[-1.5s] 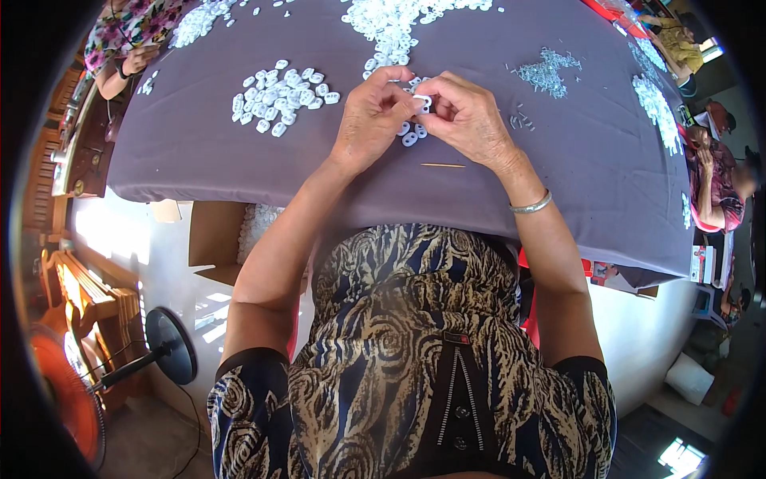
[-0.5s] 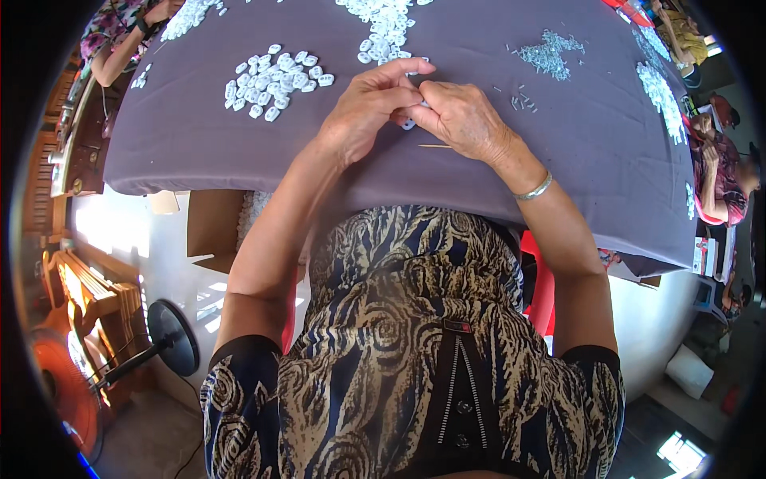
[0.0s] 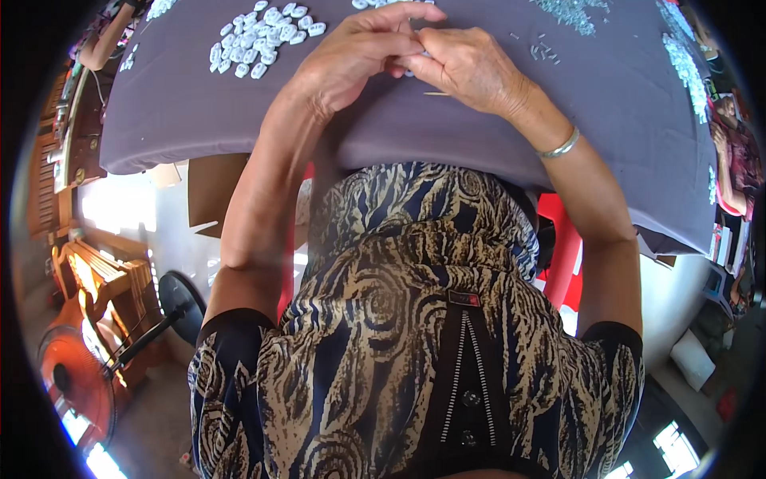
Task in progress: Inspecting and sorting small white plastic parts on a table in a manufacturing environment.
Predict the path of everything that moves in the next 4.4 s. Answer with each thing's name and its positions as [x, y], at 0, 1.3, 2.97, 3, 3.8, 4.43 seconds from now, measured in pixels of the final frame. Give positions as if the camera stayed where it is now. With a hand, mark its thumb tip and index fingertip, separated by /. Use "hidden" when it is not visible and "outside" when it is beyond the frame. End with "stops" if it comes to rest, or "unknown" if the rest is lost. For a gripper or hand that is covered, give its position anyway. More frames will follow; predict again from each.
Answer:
left hand: [420, 47]/[437, 25] [420, 46]/[423, 14] [285, 11]/[287, 5] [285, 10]/[287, 3] [404, 59]/[394, 46] [406, 54]/[403, 46]
right hand: [407, 71]/[428, 57] [412, 69]/[434, 54] [456, 10]/[481, 19] [455, 12]/[480, 21] [439, 45]/[450, 45] [437, 36]/[439, 32]

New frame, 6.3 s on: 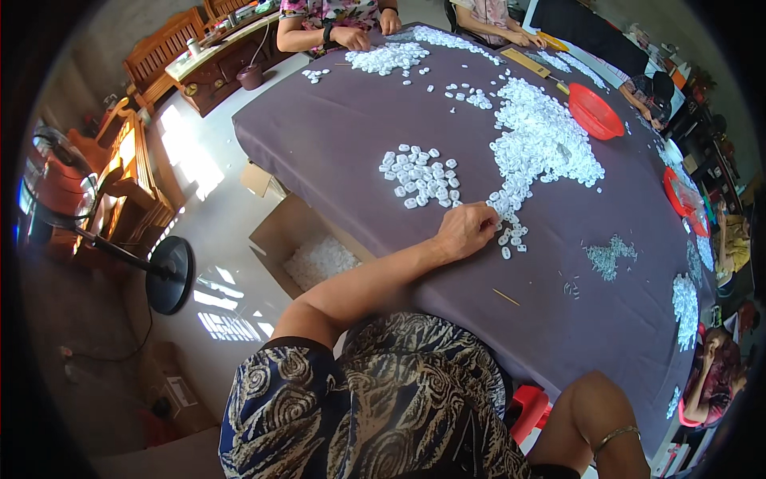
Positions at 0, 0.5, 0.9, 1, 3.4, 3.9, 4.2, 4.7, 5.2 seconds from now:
left hand: [491, 227]/[492, 221] [490, 224]/[491, 219] [491, 227]/[492, 221] [484, 224]/[485, 218] [488, 225]/[489, 221] [488, 224]/[489, 220] [483, 220]/[484, 213] [476, 219]/[487, 213] [482, 228]/[492, 224]

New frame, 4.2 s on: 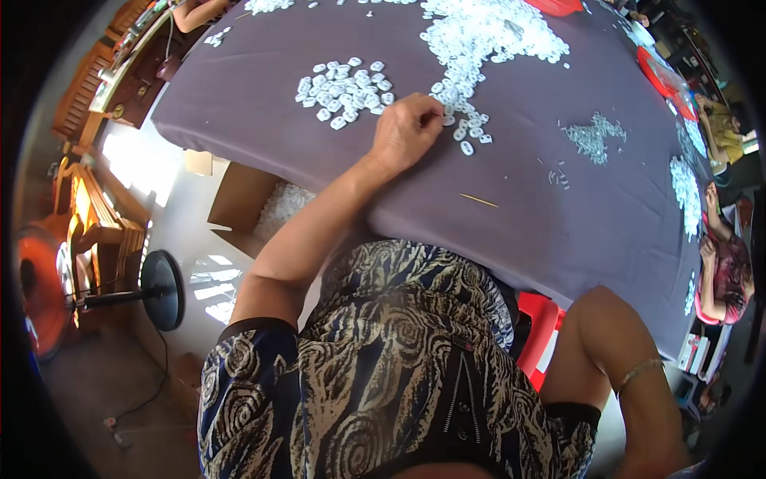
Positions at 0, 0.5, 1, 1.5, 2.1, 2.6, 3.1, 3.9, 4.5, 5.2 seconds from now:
left hand: [438, 119]/[437, 112] [429, 121]/[440, 111] [439, 129]/[449, 122] [435, 126]/[444, 118] [436, 128]/[446, 124] [442, 132]/[454, 130] [440, 131]/[448, 128] [422, 114]/[434, 109] [416, 108]/[429, 87] [427, 117]/[446, 106]

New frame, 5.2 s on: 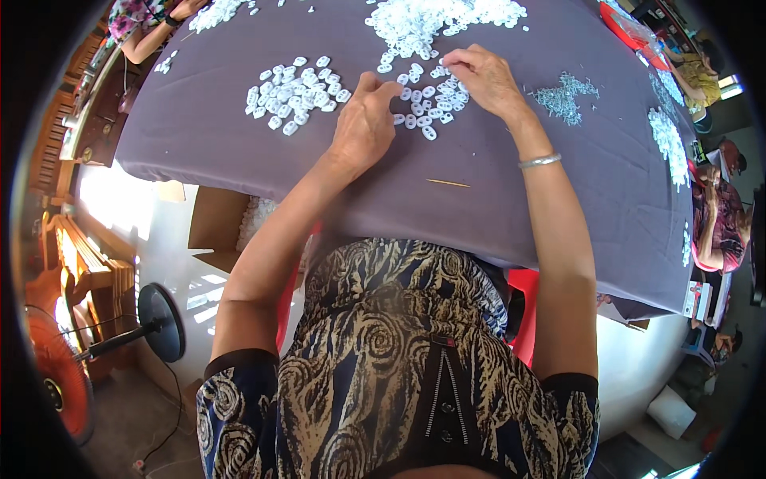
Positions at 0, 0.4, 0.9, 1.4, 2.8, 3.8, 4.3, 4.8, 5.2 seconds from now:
left hand: [379, 105]/[397, 90] [385, 110]/[398, 101] [384, 109]/[398, 102] [383, 109]/[396, 102] [423, 120]/[425, 94] [422, 125]/[425, 100] [425, 126]/[430, 103] [429, 125]/[433, 102] [421, 119]/[422, 98]
right hand: [452, 67]/[445, 64] [423, 61]/[418, 63] [418, 72]/[420, 71] [455, 71]/[456, 73] [440, 118]/[438, 120] [438, 124]/[437, 126] [436, 126]/[443, 130] [458, 103]/[463, 138] [446, 111]/[446, 120]

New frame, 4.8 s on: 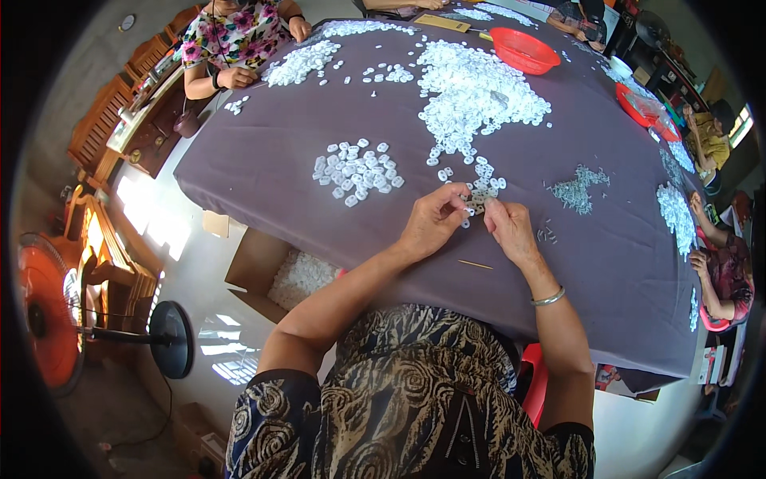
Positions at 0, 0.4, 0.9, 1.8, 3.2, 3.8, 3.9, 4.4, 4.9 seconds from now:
white oval plastic part: [468, 211] [464, 202] [465, 204] [466, 207] [444, 179] [437, 181] [437, 180] [461, 199] [460, 203]
white oval plastic part with holes: hidden hidden hidden hidden hidden [478, 208] [479, 210] [488, 219] [493, 222]
left hand: [464, 213]/[469, 194] [459, 207]/[461, 189] [463, 207]/[463, 186] [467, 212]/[468, 191] [441, 184]/[443, 170] [434, 183]/[433, 171] [435, 184]/[435, 173] [457, 202]/[460, 192] [458, 203]/[461, 188]
right hand: [489, 196]/[491, 226] [479, 202]/[479, 210] [475, 205]/[476, 207] [474, 211]/[478, 215] [523, 174]/[521, 185] [491, 202]/[490, 201] [477, 212]/[476, 209] [487, 221]/[488, 214] [503, 200]/[505, 201]

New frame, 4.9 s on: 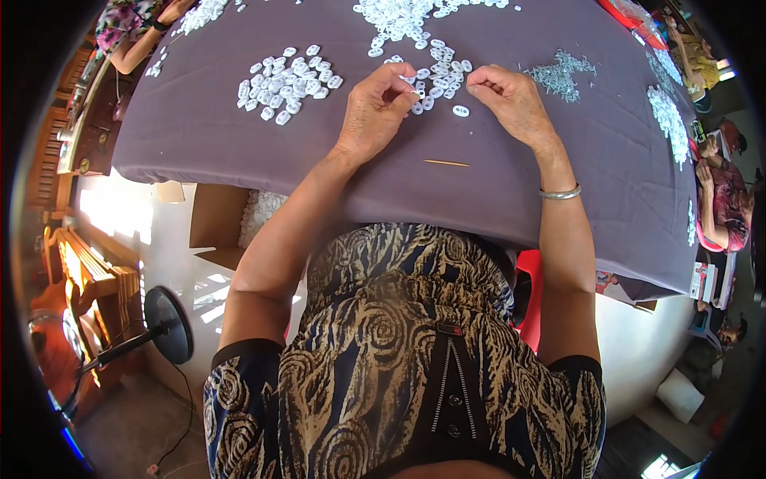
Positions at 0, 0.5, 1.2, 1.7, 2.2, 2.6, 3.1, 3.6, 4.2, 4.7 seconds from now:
small metal spring: hidden hidden hidden hidden hidden hidden hidden [471, 73] [425, 82] [421, 84]
right hand: [472, 87]/[474, 88] [451, 94]/[456, 89] [456, 93]/[455, 90] [443, 98]/[441, 100] [430, 94]/[428, 94] [542, 83]/[541, 84] [530, 105]/[532, 105] [479, 72]/[474, 75] [430, 80]/[424, 82] [424, 84]/[423, 89]

